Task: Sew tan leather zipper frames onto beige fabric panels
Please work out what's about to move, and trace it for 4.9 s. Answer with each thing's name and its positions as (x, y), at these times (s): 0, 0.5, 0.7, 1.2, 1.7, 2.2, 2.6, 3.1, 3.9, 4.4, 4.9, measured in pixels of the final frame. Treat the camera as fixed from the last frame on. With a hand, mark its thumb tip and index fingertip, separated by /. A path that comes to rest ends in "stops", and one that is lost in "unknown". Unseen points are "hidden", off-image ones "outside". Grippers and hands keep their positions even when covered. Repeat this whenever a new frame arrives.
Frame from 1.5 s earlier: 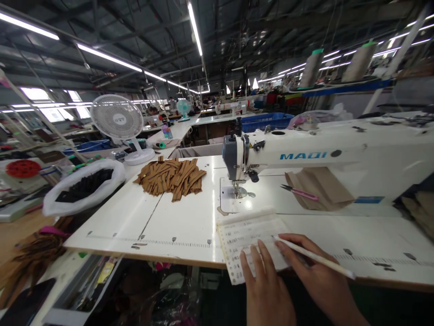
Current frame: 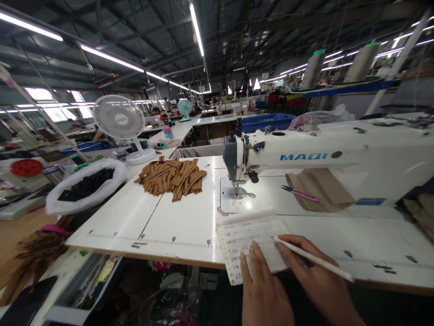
white pen: (313, 258) (308, 251) (292, 239) (286, 237) (288, 237) (286, 237) (308, 243) (308, 243) (305, 242) (311, 246) (363, 303)
left hand: (281, 278)/(268, 260) (277, 278)/(268, 257) (277, 279)/(268, 258) (278, 277)/(268, 254) (279, 278)/(270, 253) (277, 274)/(269, 250) (277, 271)/(268, 250) (280, 271)/(270, 249) (280, 270)/(271, 249) (287, 291)/(284, 285) (256, 307)/(268, 288)
right hand: (280, 246)/(280, 243) (278, 242)/(276, 239) (267, 237)/(266, 237) (260, 237)/(262, 240) (260, 238)/(263, 241) (258, 237)/(260, 241) (275, 238)/(277, 241) (280, 240)/(279, 243) (279, 238)/(277, 241) (282, 236)/(281, 234) (332, 288)/(320, 298)

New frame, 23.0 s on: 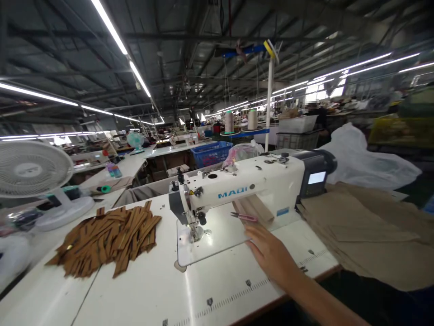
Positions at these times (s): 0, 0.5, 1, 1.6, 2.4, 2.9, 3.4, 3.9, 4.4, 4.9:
pink thread snips: (245, 217) (242, 242) (238, 271) (240, 279) (243, 291) (242, 293) (240, 295) (230, 283) (230, 278) hidden
beige fabric panel: (253, 211) (253, 231) (253, 256) (252, 262) (245, 266) (243, 269) (241, 272) (232, 267) (229, 266) (219, 245)
tan leather zipper frame: hidden hidden hidden hidden hidden (135, 234) (177, 275) (194, 325) (191, 290) (212, 271)

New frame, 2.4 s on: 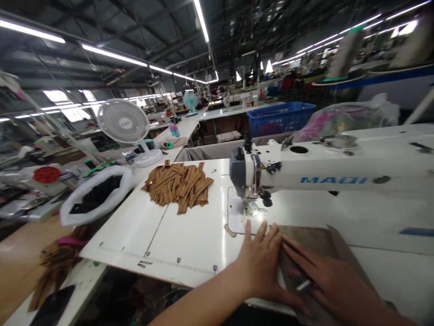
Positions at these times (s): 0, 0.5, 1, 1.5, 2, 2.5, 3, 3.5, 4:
pink thread snips: (303, 285) (300, 286) (298, 286) (284, 267) (285, 263) hidden hidden hidden hidden
beige fabric panel: (317, 267) (313, 268) (308, 269) (294, 258) (288, 254) (283, 230) (278, 230) (281, 249) (284, 250)
tan leather zipper frame: hidden (191, 185) (225, 232) (239, 278) (242, 255) (264, 247) (263, 249) (262, 254) (265, 254)
left hand: (313, 319)/(286, 232) (200, 198)/(200, 196) (223, 237)/(225, 238) outside/(242, 257) (244, 247)/(252, 236) (259, 243)/(263, 236) (258, 248)/(263, 233) (269, 279)/(264, 236) (279, 281)/(265, 234)

